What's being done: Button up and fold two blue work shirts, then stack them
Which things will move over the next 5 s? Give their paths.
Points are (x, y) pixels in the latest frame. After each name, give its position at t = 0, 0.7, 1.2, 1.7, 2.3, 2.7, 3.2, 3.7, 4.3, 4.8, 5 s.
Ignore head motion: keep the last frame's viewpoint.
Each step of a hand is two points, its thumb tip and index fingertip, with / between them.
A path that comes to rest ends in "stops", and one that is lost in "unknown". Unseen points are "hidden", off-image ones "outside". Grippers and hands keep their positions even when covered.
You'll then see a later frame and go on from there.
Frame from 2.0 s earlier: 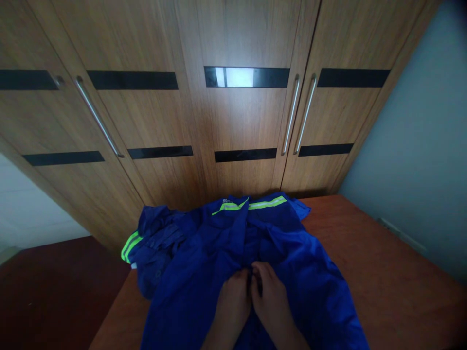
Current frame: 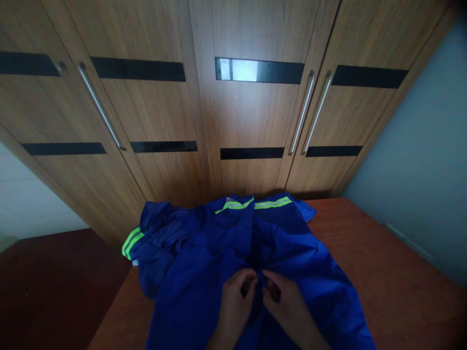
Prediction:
left hand: (254, 280)/(260, 280) (256, 278)/(253, 280) (254, 281)/(253, 282) (256, 282)/(256, 284) (250, 283)/(253, 284) (248, 261)/(249, 258) (246, 245)/(245, 249) (248, 247)/(247, 242) (252, 245)/(253, 242) (254, 242)/(254, 244) (252, 243)/(251, 246)
right hand: (265, 290)/(257, 276) (263, 285)/(254, 276) (261, 280)/(256, 283) (263, 274)/(261, 284) (265, 266)/(263, 254) (276, 263)/(276, 258) (271, 260)/(271, 271) (270, 253)/(266, 251) (266, 247)/(262, 240) (262, 246)/(262, 249) (271, 243)/(266, 242)

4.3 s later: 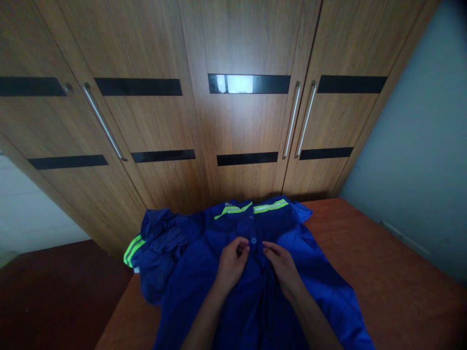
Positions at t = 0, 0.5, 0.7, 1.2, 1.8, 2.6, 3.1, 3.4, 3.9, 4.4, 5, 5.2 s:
left hand: (249, 248)/(251, 245) (252, 245)/(252, 247) (250, 246)/(249, 248) (248, 247)/(250, 249) (250, 249)/(253, 246) (250, 249)/(253, 251) (251, 250)/(254, 251) (249, 249)/(252, 250) (249, 253)/(256, 251) (249, 256)/(256, 260) (250, 252)/(255, 252) (252, 255)/(257, 252)
right hand: (263, 249)/(260, 243) (260, 248)/(259, 251) (268, 245)/(263, 244) (266, 243)/(261, 239) (257, 246)/(256, 243) (259, 250)/(255, 246) (254, 254)/(253, 250) (257, 256)/(252, 252) (258, 255)/(256, 248) (254, 269)/(250, 247) (256, 262)/(250, 252) (260, 253)/(255, 256)

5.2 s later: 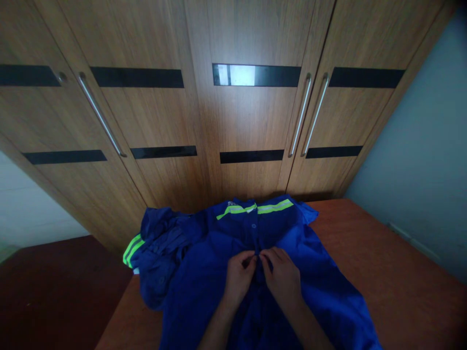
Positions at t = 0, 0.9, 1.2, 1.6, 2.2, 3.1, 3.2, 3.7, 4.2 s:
blue work shirt with neon stripe: (261, 276) (262, 277) (263, 278) (264, 278) (260, 277) (259, 271) (259, 271) (259, 270) (260, 267)
left hand: (257, 258)/(261, 255) (256, 252)/(256, 251) (258, 243)/(257, 242) (260, 259)/(258, 258) (255, 248)/(257, 244) (245, 235)/(244, 236) (246, 235)/(243, 235) (249, 236)/(246, 238) (249, 236)/(247, 237)
right hand: (265, 256)/(260, 258) (264, 264)/(265, 258) (270, 266)/(269, 256) (280, 280)/(271, 268) (259, 248)/(255, 247) (274, 239)/(272, 231) (272, 244)/(265, 233) (262, 250)/(261, 246) (266, 233)/(263, 236)

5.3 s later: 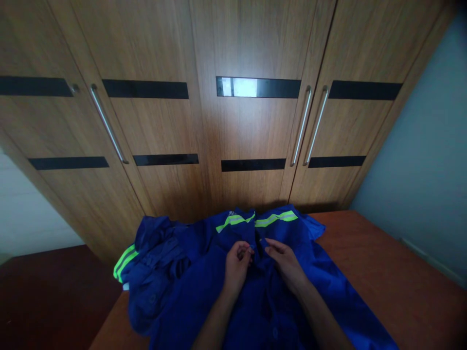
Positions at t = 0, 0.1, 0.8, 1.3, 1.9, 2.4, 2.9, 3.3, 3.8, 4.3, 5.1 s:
blue work shirt with neon stripe: (263, 284) (263, 285) (262, 285) (260, 286) (260, 286) (260, 287) (260, 288) (261, 288) (261, 290) (263, 292) (264, 293)
left hand: (253, 249)/(250, 249) (253, 249)/(251, 249) (250, 253)/(255, 254) (253, 256)/(258, 257) (252, 251)/(253, 251) (251, 250)/(249, 249) (253, 254)/(254, 251) (253, 253)/(253, 250) (260, 261)/(262, 261) (256, 268)/(259, 269) (259, 251)/(267, 247)
right hand: (265, 248)/(262, 241) (261, 251)/(259, 244) (257, 262)/(254, 251) (256, 268)/(252, 250) (254, 270)/(251, 246) (253, 266)/(249, 247) (260, 255)/(256, 254) (261, 248)/(260, 255) (265, 251)/(265, 253) (273, 242)/(268, 245) (279, 251)/(272, 247)

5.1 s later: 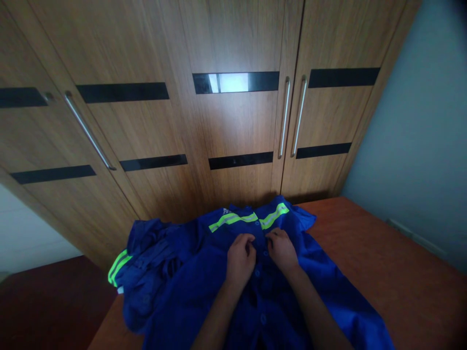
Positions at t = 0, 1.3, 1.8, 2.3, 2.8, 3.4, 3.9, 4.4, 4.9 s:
left hand: (249, 245)/(257, 240) (242, 242)/(241, 244) (247, 245)/(248, 246) (247, 244)/(247, 246) (241, 239)/(240, 239) (245, 242)/(247, 241) (243, 243)/(248, 242) (245, 245)/(251, 242) (245, 241)/(246, 243)
right hand: (271, 243)/(264, 240) (273, 237)/(267, 229) (267, 249)/(269, 247) (270, 245)/(266, 244) (267, 229)/(265, 228) (255, 237)/(254, 235) (253, 240)/(250, 239) (250, 246)/(247, 247) (249, 249)/(243, 252)

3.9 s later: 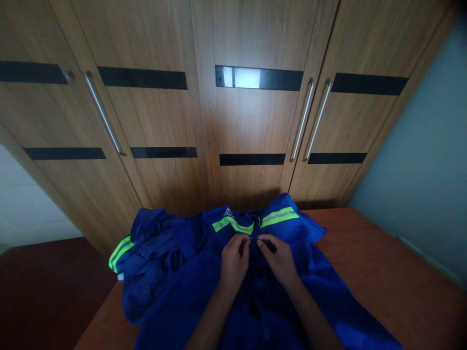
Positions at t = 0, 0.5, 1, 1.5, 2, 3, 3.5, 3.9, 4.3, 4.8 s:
left hand: (249, 242)/(254, 242) (251, 244)/(257, 242) (252, 241)/(251, 243) (252, 242)/(251, 245) (255, 247)/(254, 245) (256, 268)/(264, 269) (254, 235)/(262, 229) (264, 227)/(260, 225) (255, 220)/(255, 223) (250, 215)/(246, 217)
right hand: (260, 241)/(256, 239) (257, 246)/(253, 247) (255, 249)/(248, 252) (258, 246)/(253, 241) (259, 242)/(259, 240) (272, 239)/(270, 231) (278, 232)/(274, 229) (281, 233)/(276, 234) (284, 230)/(280, 230) (286, 229)/(289, 223)

